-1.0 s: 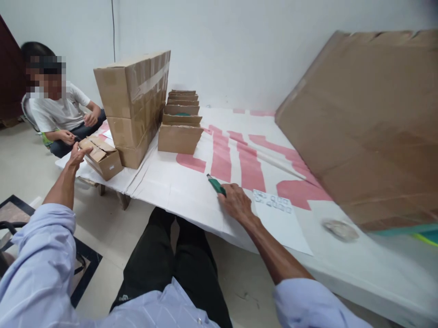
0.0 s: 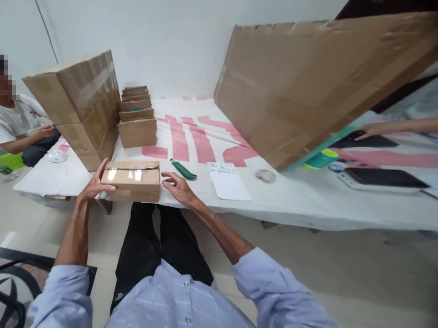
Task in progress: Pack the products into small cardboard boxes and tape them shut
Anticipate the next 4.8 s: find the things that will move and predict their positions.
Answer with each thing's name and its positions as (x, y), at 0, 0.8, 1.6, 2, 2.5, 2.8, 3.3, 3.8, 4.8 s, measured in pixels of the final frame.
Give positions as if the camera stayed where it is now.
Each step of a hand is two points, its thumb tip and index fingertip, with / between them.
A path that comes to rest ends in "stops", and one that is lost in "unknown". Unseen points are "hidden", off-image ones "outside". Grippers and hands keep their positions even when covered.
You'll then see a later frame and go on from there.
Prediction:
small cardboard box: (131, 180) (123, 173) (122, 174) (123, 174) (122, 175) (122, 175) (122, 174) (122, 174) (120, 169)
small white sticker: (115, 183) (145, 173) (147, 175) (148, 175) (149, 176) (148, 175) (148, 175) (149, 175) (208, 176)
left hand: (116, 189)/(110, 161) (104, 176)/(106, 158) (104, 177)/(106, 159) (102, 178)/(104, 159) (101, 180)/(102, 161) (101, 180)/(102, 161) (101, 179)/(102, 161) (101, 179)/(102, 160) (104, 172)/(97, 149)
right hand: (163, 182)/(159, 175) (153, 182)/(149, 175) (149, 177)/(145, 172) (151, 174)/(148, 174) (151, 172)/(151, 175) (151, 172)/(150, 174) (150, 172)/(150, 176) (153, 174)/(152, 177) (210, 175)/(210, 177)

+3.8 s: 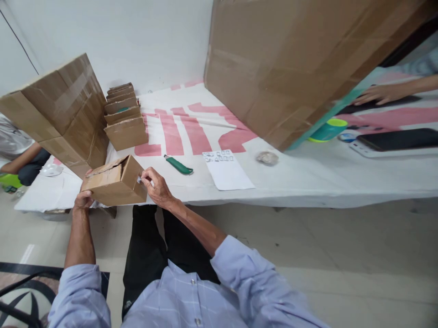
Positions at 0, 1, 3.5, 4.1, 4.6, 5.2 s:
small white sticker: (139, 180) (204, 172) (206, 153) (206, 161) stops
small white sticker: hidden (135, 175) (131, 183) (126, 180) (129, 177) (129, 177)
left hand: (93, 191)/(93, 171) (94, 185)/(87, 161) (88, 187)/(89, 168) stops
right hand: (143, 179)/(143, 182) (202, 172)/(202, 174) (213, 155)/(206, 157) (135, 177)/(127, 171) (132, 177)/(125, 175) (130, 179)/(127, 178)

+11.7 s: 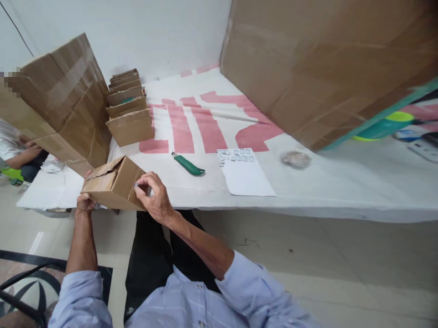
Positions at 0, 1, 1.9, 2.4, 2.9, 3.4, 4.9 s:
small white sticker: (136, 184) (139, 184) (138, 185) (137, 184) (137, 185) (137, 185) (235, 154)
right hand: (138, 188)/(138, 189) (142, 180)/(143, 187) (140, 181)/(141, 186) (140, 180)/(138, 181) (140, 180)/(142, 186) (142, 181)/(143, 187) (236, 155)/(237, 158)

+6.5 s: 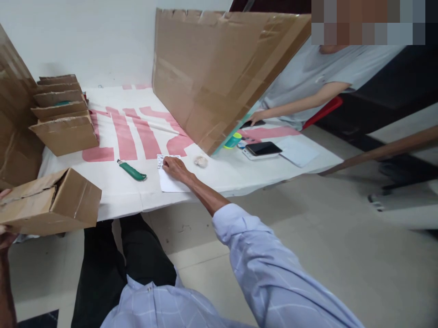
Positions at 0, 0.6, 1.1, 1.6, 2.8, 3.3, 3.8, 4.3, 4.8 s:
small cardboard box: hidden hidden hidden hidden (93, 208) (88, 215) (90, 215) (92, 214) (93, 217)
right hand: (165, 166)/(163, 166) (165, 167)/(162, 167) (166, 170)/(161, 169) (172, 171)/(165, 168) (124, 202)/(122, 187) (94, 216)/(83, 215) (100, 215)/(93, 212) (114, 207)/(104, 194) (97, 226)/(83, 210)

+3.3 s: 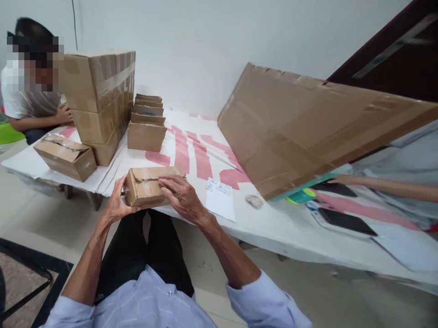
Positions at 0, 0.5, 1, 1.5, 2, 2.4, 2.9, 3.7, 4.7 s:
green utility knife: hidden hidden hidden hidden hidden (185, 178) (177, 163) (153, 169) hidden
left hand: (141, 208)/(129, 174) (150, 210)/(131, 172) (153, 211)/(139, 172) (141, 206)/(131, 174) (141, 196)/(133, 180) (138, 194)/(131, 178) (139, 198)/(133, 180) (140, 198)/(135, 179) (138, 196)/(131, 169)
right hand: (163, 187)/(154, 183) (169, 188)/(161, 185) (181, 188)/(173, 177) (159, 196)/(153, 181) (179, 181)/(171, 171) (186, 185)/(187, 183) (181, 165)/(180, 166) (156, 171)/(157, 168) (170, 170)/(162, 169)

